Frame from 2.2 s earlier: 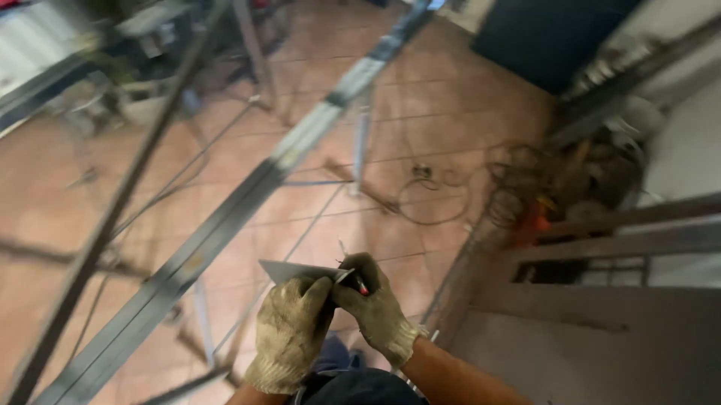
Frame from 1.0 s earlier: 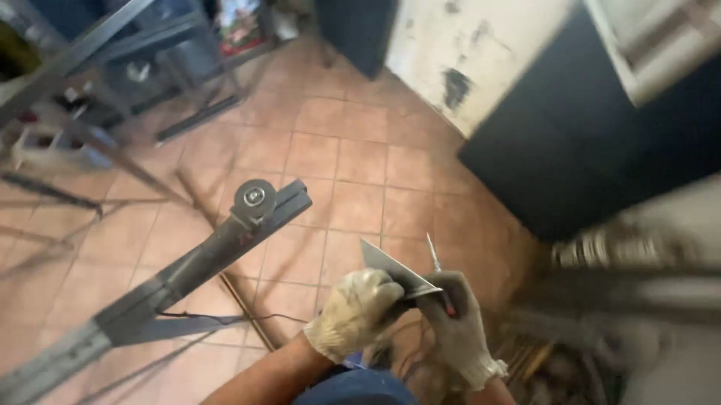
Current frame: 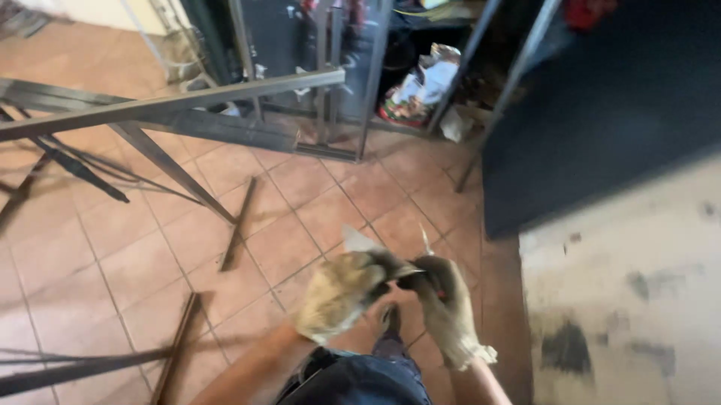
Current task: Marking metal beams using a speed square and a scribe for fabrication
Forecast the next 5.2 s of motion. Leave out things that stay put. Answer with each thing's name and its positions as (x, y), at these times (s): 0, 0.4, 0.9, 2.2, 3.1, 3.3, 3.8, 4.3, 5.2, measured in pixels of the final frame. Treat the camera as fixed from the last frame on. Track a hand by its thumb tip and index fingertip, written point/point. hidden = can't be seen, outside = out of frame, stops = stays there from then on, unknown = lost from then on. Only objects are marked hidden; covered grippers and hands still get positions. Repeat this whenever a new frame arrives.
triangular metal speed square: (374, 254) (323, 132) (269, 62) (313, 57) (314, 55) (314, 55) (312, 62) (313, 54) (278, 72)
metal scribe with red cap: (434, 267) (366, 98) (325, 54) (348, 56) (346, 54) (346, 59) (346, 51) (351, 51) (323, 65)
long slim steel beam: (169, 104) (169, 104) (169, 104) (221, 117) (221, 115) (221, 116) (223, 117) (220, 111) (187, 138)
left hand: (386, 288)/(377, 280) (345, 151)/(333, 153) (283, 78)/(280, 79) (324, 69)/(315, 58) (326, 66)/(315, 56) (326, 65)/(315, 56) (325, 71)/(313, 64) (321, 63)/(313, 58) (287, 79)/(276, 81)
right hand: (413, 276)/(418, 266) (359, 131)/(354, 107) (312, 62)/(316, 47) (341, 69)/(338, 58) (343, 68)/(336, 57) (344, 72)/(338, 61) (343, 63)/(337, 54) (350, 62)/(339, 51) (322, 70)/(315, 66)

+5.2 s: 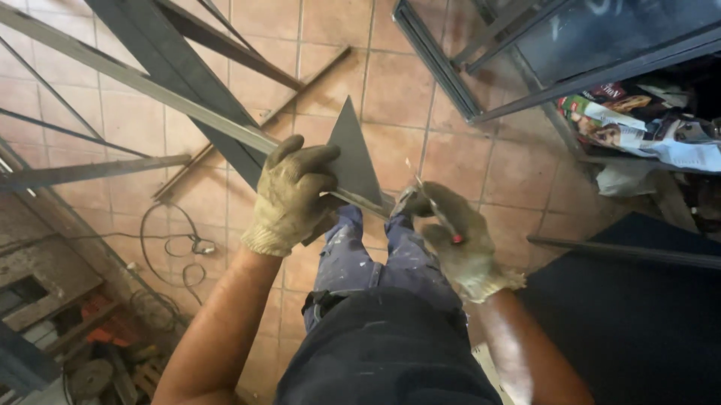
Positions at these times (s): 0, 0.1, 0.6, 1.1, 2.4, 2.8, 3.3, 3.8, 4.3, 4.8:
metal scribe with red cap: (434, 205) (444, 220) (427, 233) (422, 232) (430, 242) (418, 242) (417, 238) (426, 243) (417, 248) (398, 200)
long slim steel beam: (197, 111) (200, 113) (204, 119) (208, 120) (211, 126) (210, 121) (211, 124) (213, 123) (208, 125) (198, 120)
right hand: (421, 217)/(423, 189) (440, 223)/(433, 204) (415, 234)/(422, 226) (410, 237)/(416, 218) (420, 247)/(426, 227) (401, 239)/(406, 232) (396, 238)/(403, 226) (405, 246)/(408, 231) (398, 255)/(408, 248) (363, 216)/(374, 196)

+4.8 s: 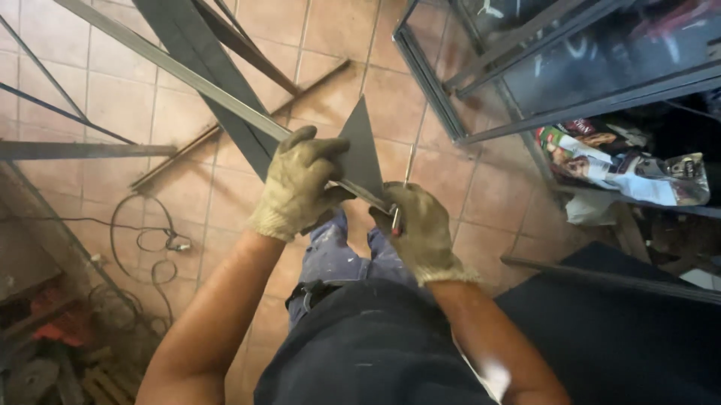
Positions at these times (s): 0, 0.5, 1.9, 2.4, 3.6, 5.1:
triangular metal speed square: (357, 161) (327, 182) (358, 210) (350, 171) (355, 180) (353, 181)
metal scribe with red cap: (402, 194) (410, 191) (383, 240) (407, 216) (401, 213) (386, 224)
long slim steel beam: (225, 99) (178, 67) (181, 49) (212, 59) (227, 56) (220, 52)
left hand: (359, 197)/(338, 173) (341, 199)/(368, 151) (372, 194)/(406, 161) (366, 157)/(368, 147) (375, 169)/(368, 158) (368, 168)/(381, 165)
right hand: (368, 207)/(381, 187) (388, 183)/(397, 173) (355, 212)/(373, 204) (383, 195)/(404, 189) (401, 191)/(411, 186) (377, 210)/(391, 207)

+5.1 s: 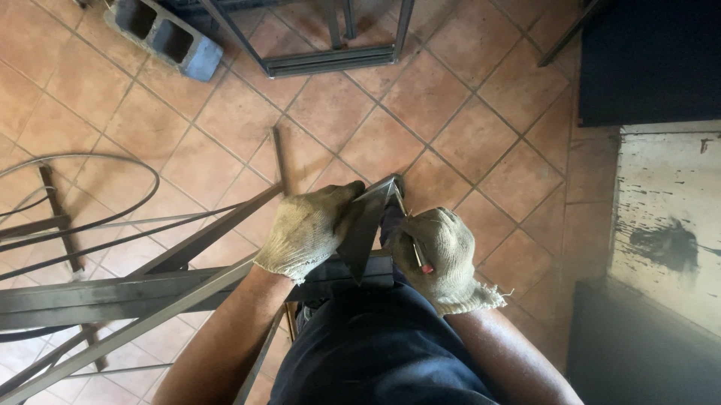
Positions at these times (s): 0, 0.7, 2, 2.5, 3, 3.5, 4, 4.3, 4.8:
triangular metal speed square: (362, 227) (361, 230) (363, 228) (364, 231) (363, 234) (362, 271) (413, 275) (385, 288) (376, 243)
metal scribe with red cap: (412, 234) (411, 242) (411, 236) (414, 235) (415, 276) (392, 232) (454, 246) (417, 251) (446, 214)
long slim steel beam: (203, 291) (201, 294) (203, 292) (207, 296) (211, 293) (192, 307) (196, 300) (183, 320) (198, 312)
left hand: (357, 208)/(361, 192) (361, 216)/(355, 204) (359, 215)/(355, 200) (359, 218)/(356, 204) (363, 213)/(349, 207) (367, 223)/(354, 211) (336, 237)/(327, 217) (373, 300)/(368, 275) (379, 255)/(374, 230)
right hand: (395, 233)/(399, 222) (392, 243)/(404, 237) (394, 239)/(402, 246) (399, 242)/(403, 234) (405, 282)/(398, 279) (370, 259)/(369, 236) (430, 268)/(431, 261) (393, 291)/(395, 283) (420, 244)/(428, 218)

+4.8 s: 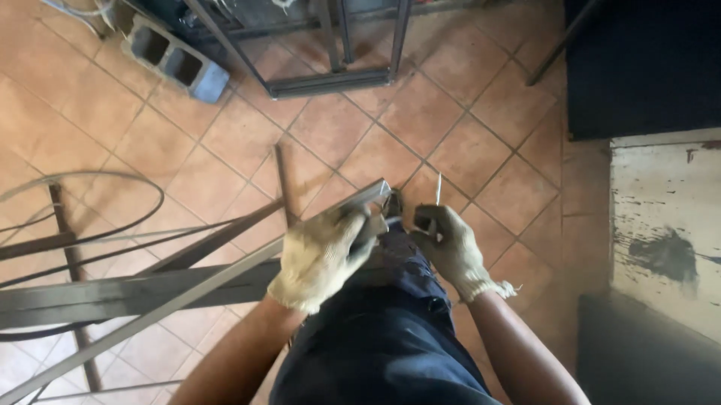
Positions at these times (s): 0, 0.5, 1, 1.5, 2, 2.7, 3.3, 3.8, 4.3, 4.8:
triangular metal speed square: (370, 228) (367, 206) (364, 196) (370, 198) (378, 196) (382, 195) (379, 197) (369, 204) (367, 192) (367, 190)
metal scribe with red cap: (437, 208) (399, 174) (391, 174) (395, 162) (396, 164) (396, 165) (396, 165) (396, 165) (451, 181) (431, 181)
long slim steel beam: (203, 289) (207, 284) (208, 274) (213, 275) (219, 274) (216, 276) (211, 280) (204, 286) (179, 280) (195, 270)
left hand: (372, 240)/(367, 217) (362, 216)/(359, 179) (361, 201)/(344, 193) (366, 212)/(362, 163) (367, 198)/(380, 175) (374, 190)/(382, 174) (368, 197)/(379, 177) (358, 214)/(362, 170) (361, 193)/(347, 184) (361, 188)/(358, 176)
right hand: (413, 237)/(420, 212) (371, 196)/(378, 177) (373, 197)/(377, 184) (389, 180)/(377, 177) (390, 182)/(380, 174) (390, 183)/(379, 174) (391, 183)/(379, 176) (390, 181)/(378, 174) (438, 237)/(429, 198) (413, 183)/(416, 172)

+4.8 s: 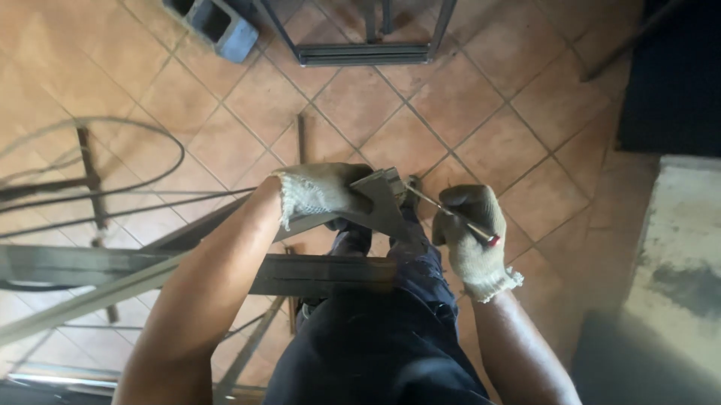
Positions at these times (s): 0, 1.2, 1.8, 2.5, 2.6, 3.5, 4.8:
triangular metal speed square: (381, 206) (380, 213) (378, 215) (299, 257) (326, 300) outside outside
metal scribe with red cap: (453, 214) (451, 222) (448, 251) (487, 251) (471, 282) (345, 400) outside
long slim steel beam: (197, 256) (210, 256) (208, 256) (209, 252) (175, 257) stops
left hand: (375, 205)/(374, 187) (377, 214)/(379, 190) (377, 220)/(370, 201) (278, 247)/(281, 208) (299, 291)/(302, 254) outside outside
right hand: (432, 213)/(438, 199) (439, 219)/(435, 212) (432, 242)/(428, 243) (472, 257)/(463, 234) (451, 291)/(441, 263) outside outside

